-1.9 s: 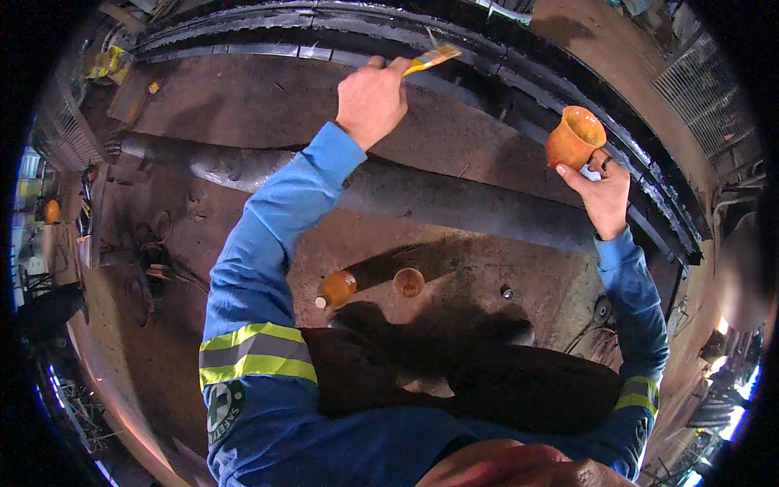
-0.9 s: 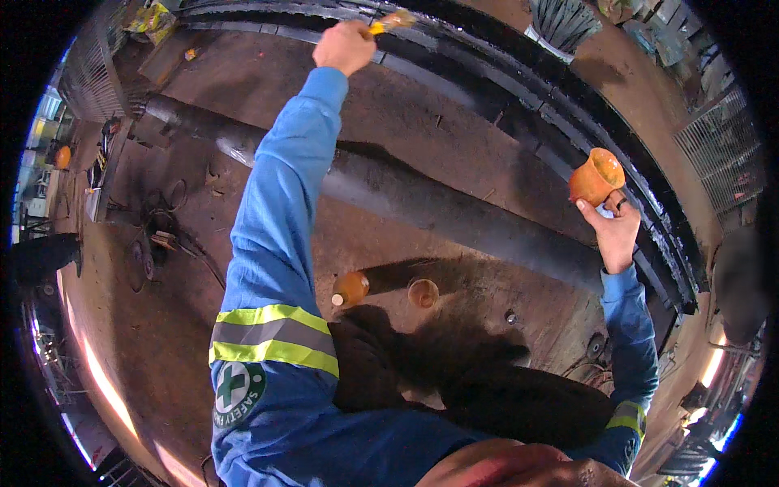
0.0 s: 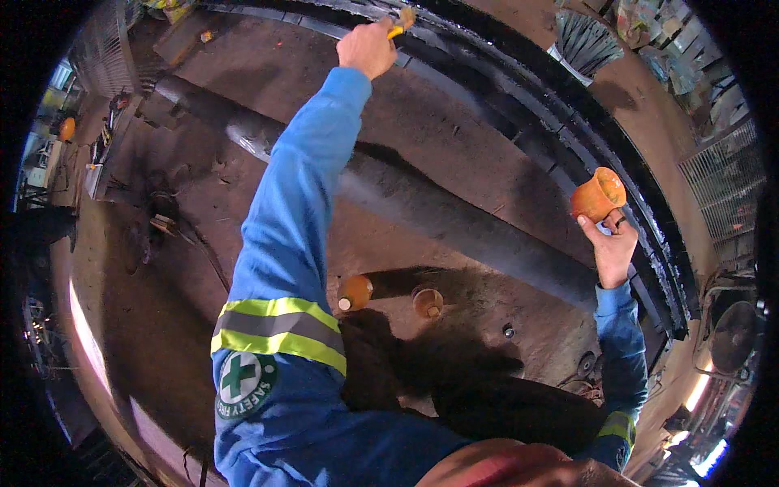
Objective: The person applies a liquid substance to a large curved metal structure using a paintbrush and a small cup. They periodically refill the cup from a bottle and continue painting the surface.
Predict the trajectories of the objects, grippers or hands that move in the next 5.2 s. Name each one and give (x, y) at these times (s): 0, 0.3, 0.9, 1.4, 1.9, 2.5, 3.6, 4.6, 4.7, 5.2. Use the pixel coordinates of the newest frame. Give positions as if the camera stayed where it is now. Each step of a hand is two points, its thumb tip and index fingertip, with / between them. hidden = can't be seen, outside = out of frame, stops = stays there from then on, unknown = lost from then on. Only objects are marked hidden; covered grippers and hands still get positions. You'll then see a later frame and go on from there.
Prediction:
yellow-handled paintbrush: (397, 29) (385, 24) (397, 30) (420, 41) (435, 45) (523, 108) (565, 119) (528, 107) (524, 94) (523, 79)
small orange cup: (598, 196) (596, 194) (591, 194) (589, 195) (591, 193) (587, 166) (546, 155) (549, 161) (550, 163) (571, 159)
left hand: (390, 40)/(387, 31) (381, 35)/(375, 26) (395, 41)/(387, 36) (426, 51)/(416, 49) (428, 50)/(419, 45) (515, 114)/(513, 108) (554, 125)/(568, 113) (514, 81)/(507, 93) (502, 62)/(501, 78) (504, 50)/(496, 59)
right hand: (582, 219)/(590, 207) (583, 217)/(590, 204) (576, 217)/(585, 205) (573, 219)/(581, 204) (577, 217)/(586, 199) (574, 190)/(585, 175) (554, 182)/(572, 155) (553, 191)/(571, 163) (553, 193)/(570, 167) (568, 189)/(586, 165)

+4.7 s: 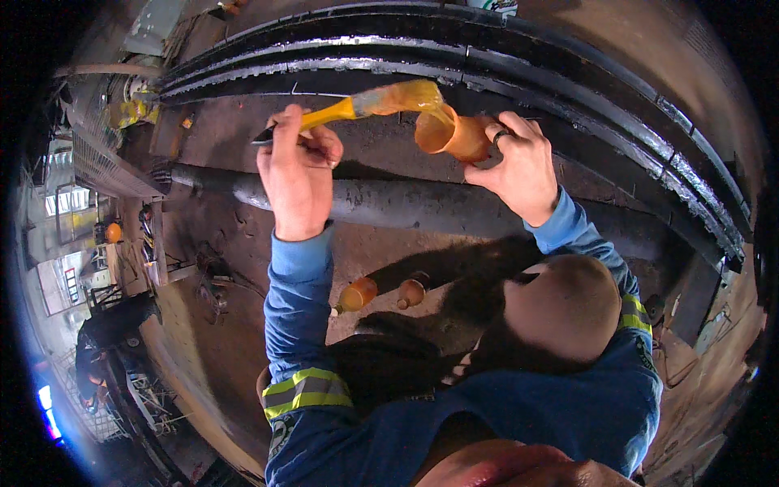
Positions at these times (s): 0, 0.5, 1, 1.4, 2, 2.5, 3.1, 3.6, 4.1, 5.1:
yellow-handled paintbrush: (341, 110) (320, 105) hidden (276, 20) (339, 36) (344, 24) (430, 34) (423, 9) (390, 19) (384, 21)
small orange cup: (453, 134) (468, 120) (453, 139) (458, 146) (464, 158) (474, 155) (474, 158) stops
left hand: (288, 112)/(305, 121) (268, 114)/(278, 119) unknown
right hand: (473, 164)/(482, 124) (480, 158)/(493, 117) (467, 176)/(471, 130) (473, 182)/(477, 141) (479, 190)/(486, 152) (489, 189)/(493, 147) stops

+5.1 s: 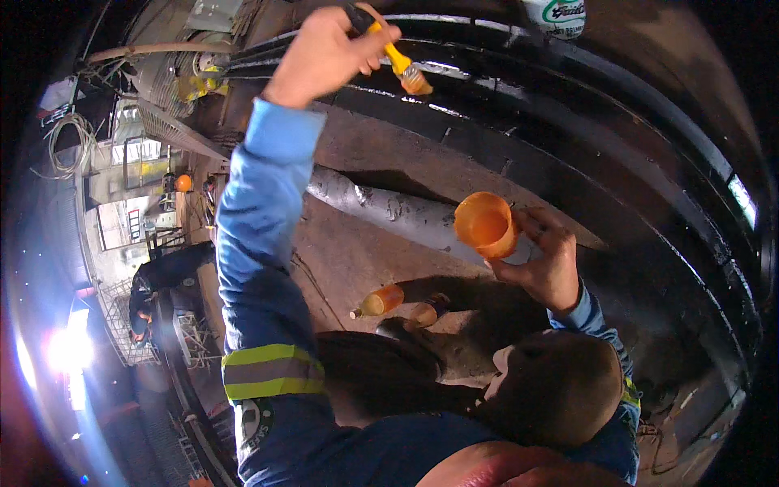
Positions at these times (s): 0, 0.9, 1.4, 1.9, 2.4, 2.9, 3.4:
yellow-handled paintbrush: (393, 54) (337, 60) (412, 60) (388, 61) (335, 52) (324, 63) hidden
small orange cup: (487, 225) (482, 229) (479, 232) (485, 231) (476, 229) (471, 227) (481, 199)
left hand: (391, 34)/(381, 37) (341, 46)/(331, 42) (408, 34)/(398, 41) (385, 39)/(375, 44) (327, 37)/(324, 41) (326, 52)/(318, 51) (206, 57)/(207, 64)
right hand: (496, 262)/(508, 215) (490, 267)/(501, 221) (490, 269)/(501, 221) (491, 269)/(503, 221) (486, 261)/(495, 220) (479, 258)/(489, 217) (486, 246)/(503, 184)

